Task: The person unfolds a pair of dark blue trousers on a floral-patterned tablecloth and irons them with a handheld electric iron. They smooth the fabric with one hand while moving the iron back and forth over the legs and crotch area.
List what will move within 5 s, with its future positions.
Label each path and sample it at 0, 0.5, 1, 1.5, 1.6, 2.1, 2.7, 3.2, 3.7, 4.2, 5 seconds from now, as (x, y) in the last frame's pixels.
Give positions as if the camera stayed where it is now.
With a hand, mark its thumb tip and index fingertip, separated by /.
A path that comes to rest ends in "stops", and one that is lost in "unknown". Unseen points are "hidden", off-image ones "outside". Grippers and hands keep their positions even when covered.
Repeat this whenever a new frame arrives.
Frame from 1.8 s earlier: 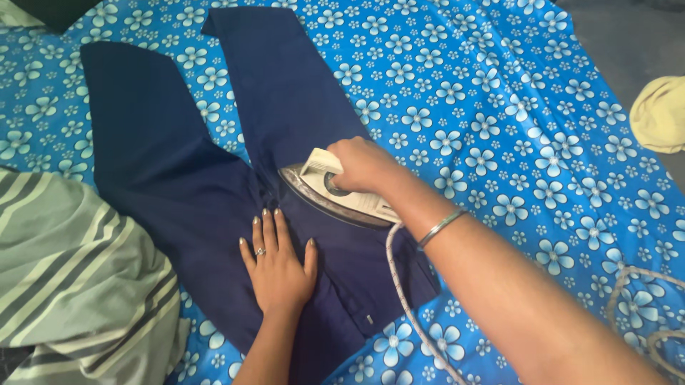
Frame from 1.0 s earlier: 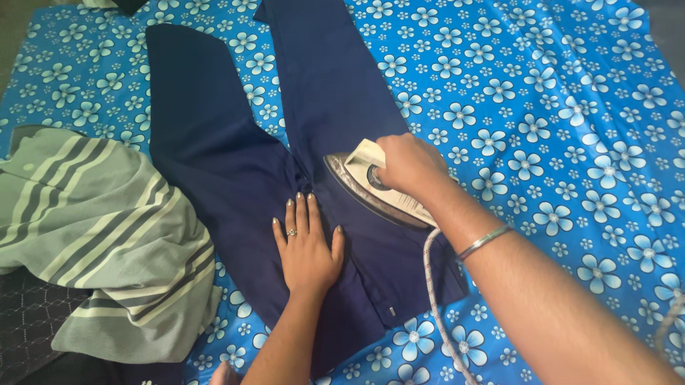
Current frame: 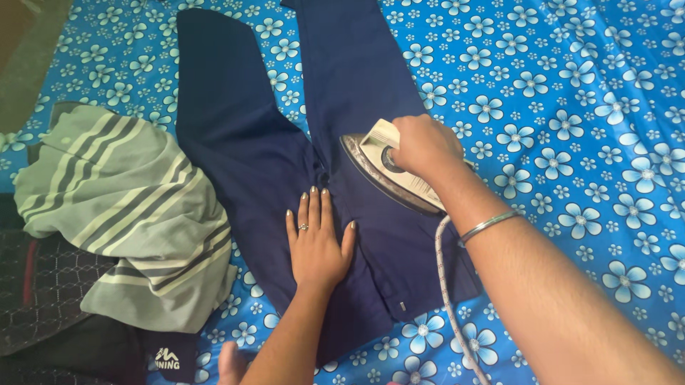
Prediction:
cream electric iron: (392, 169) (387, 172) (405, 171) (401, 173) (400, 174) (402, 170) (397, 166) (406, 207) (390, 180) (389, 187) (378, 161)
left hand: (351, 224)/(322, 191) (348, 222)/(319, 190) (358, 217)/(327, 186) (357, 220)/(327, 188) (357, 221)/(327, 188) (359, 222)/(329, 189) (360, 222)/(332, 189) (350, 221)/(330, 188) (358, 212)/(335, 190) (356, 209)/(331, 174) (319, 202)/(288, 170)
right hand: (397, 156)/(398, 140) (386, 167)/(387, 150) (396, 164)/(394, 146) (394, 167)/(391, 149) (394, 167)/(392, 149) (397, 160)/(397, 144) (404, 157)/(403, 144) (395, 182)/(414, 168) (386, 150)/(403, 136) (391, 162)/(402, 145) (388, 140)/(394, 122)

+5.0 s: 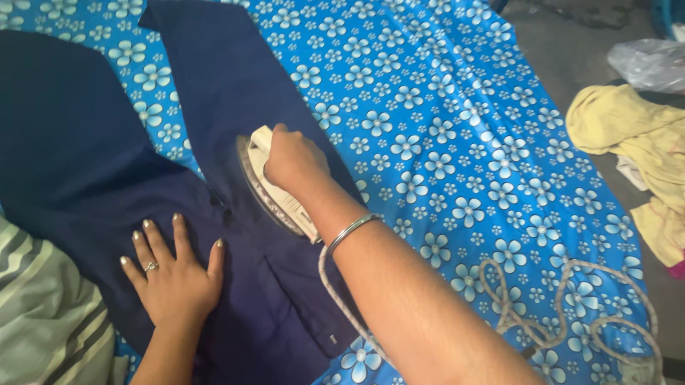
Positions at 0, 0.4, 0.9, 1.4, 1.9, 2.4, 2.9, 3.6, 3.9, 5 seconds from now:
cream electric iron: (275, 185) (273, 193) (265, 177) (267, 177) (276, 203) (268, 187) (271, 199) (276, 196) (278, 198) (199, 248)
left hand: (219, 243)/(173, 217) (258, 231)/(211, 213) (255, 234)/(206, 216) (256, 234)/(208, 215) (254, 234)/(208, 216) (254, 234)/(207, 215) (254, 234)/(207, 215) (252, 233)/(205, 214) (258, 235)/(206, 214) (113, 237)/(97, 245)
right hand: (280, 162)/(282, 142) (275, 168)/(279, 156) (274, 155)/(273, 142) (275, 155)/(273, 142) (282, 181)/(283, 168) (269, 165)/(271, 151) (274, 176)/(275, 163) (272, 175)/(275, 160) (279, 179)/(281, 162) (188, 230)/(189, 214)

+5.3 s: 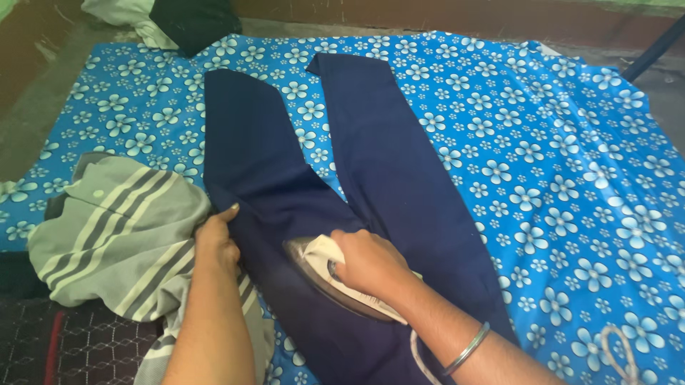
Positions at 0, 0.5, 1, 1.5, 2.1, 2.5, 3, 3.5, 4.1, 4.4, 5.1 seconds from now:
cream electric iron: (340, 277) (346, 260) (343, 257) (341, 255) (333, 271) (329, 248) (336, 260) (325, 247) (332, 250) (324, 243) (322, 239)
grey striped garment: (134, 246) (100, 249) (132, 255) stops
left hand: (235, 211)/(225, 205) (213, 193)/(198, 194) (303, 171)/(288, 150) (281, 177)/(268, 175) (275, 241)/(263, 224) (284, 249)/(269, 226) (283, 249)/(269, 226) (282, 248)/(269, 225) (287, 261)/(262, 239) stops
right hand: (341, 264)/(340, 249) (342, 241)/(348, 228) (333, 258)/(340, 242) (331, 234)/(338, 227) (329, 254)/(327, 240) (329, 227)/(329, 214) (335, 239)/(336, 228) (328, 224)/(328, 213) (330, 231)/(331, 219) (326, 224)/(326, 213) (322, 222)/(320, 209)

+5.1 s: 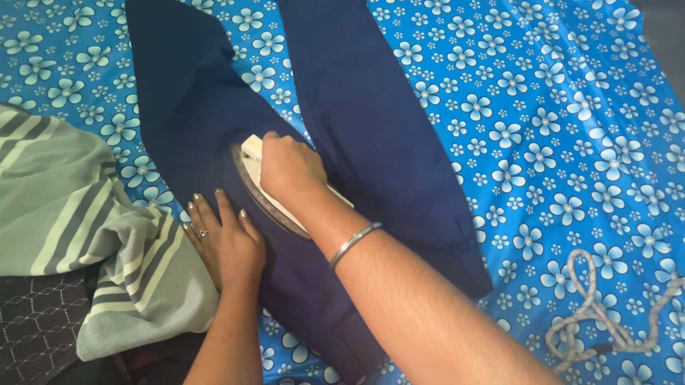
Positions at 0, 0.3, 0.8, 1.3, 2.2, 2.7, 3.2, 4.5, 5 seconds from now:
cream electric iron: (278, 187) (280, 209) (269, 196) (282, 218) (322, 263) (306, 248) (329, 236) (375, 172) (378, 174)
left hand: (243, 213)/(216, 191) (242, 215)/(215, 193) (242, 214)/(214, 191) (241, 215)/(213, 191) (233, 214)/(209, 191) (234, 213)/(211, 190) (229, 212)/(205, 190) (339, 187)/(320, 158) (337, 188)/(320, 158)
right hand: (277, 168)/(275, 154) (280, 185)/(279, 173) (272, 169)/(273, 156) (277, 197)/(279, 181) (321, 245)/(322, 228) (306, 234)/(312, 216) (332, 237)/(319, 220) (387, 171)/(388, 177) (386, 176)/(387, 185)

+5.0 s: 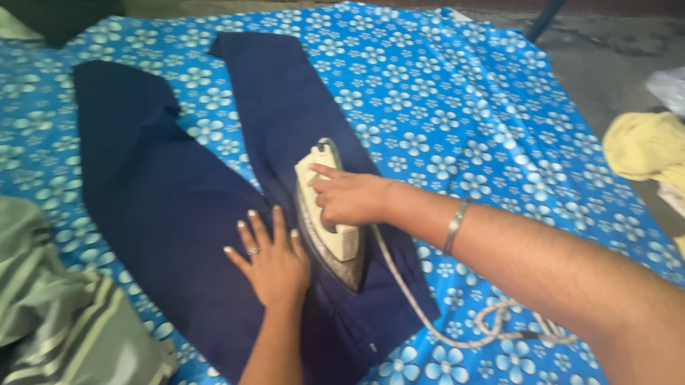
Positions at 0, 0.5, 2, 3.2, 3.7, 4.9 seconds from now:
cream electric iron: (330, 217) (339, 229) (339, 225) (330, 233) (294, 274) (265, 290)
left hand: (294, 234)/(274, 207) (295, 236)/(276, 210) (292, 235)/(274, 210) (277, 233)/(260, 210) (195, 210)/(207, 197) (191, 210)/(207, 198)
right hand: (337, 218)/(340, 226) (349, 235)/(351, 236) (344, 228)/(344, 233) (333, 234)/(330, 242) (303, 283)/(310, 280) (269, 297)/(273, 295)

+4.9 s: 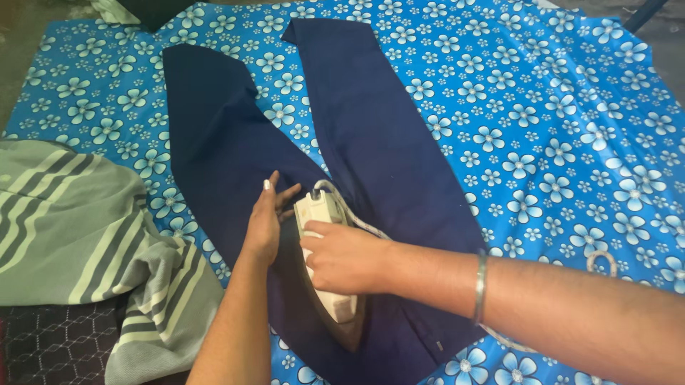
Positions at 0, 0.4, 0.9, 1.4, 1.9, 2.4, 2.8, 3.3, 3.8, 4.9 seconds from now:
cream electric iron: (330, 267) (332, 240) (356, 282) (322, 226) (311, 214) (293, 200) (281, 200) (261, 190) (260, 204) (239, 185)
left hand: (264, 184)/(275, 174) (263, 184)/(274, 173) (265, 177)/(275, 169) (277, 230)/(248, 208) (274, 229)/(247, 207) (271, 229)/(245, 205) (263, 229)/(229, 204) (255, 229)/(220, 204) (248, 233)/(208, 208) (245, 239)/(200, 211)
right hand: (333, 275)/(336, 274) (328, 259)/(331, 257) (352, 269)/(348, 245) (306, 206)/(319, 170) (302, 188)/(308, 151) (288, 173)/(284, 146) (275, 180)/(262, 154) (257, 170)/(241, 147) (250, 189)/(225, 165) (236, 169)/(214, 145)

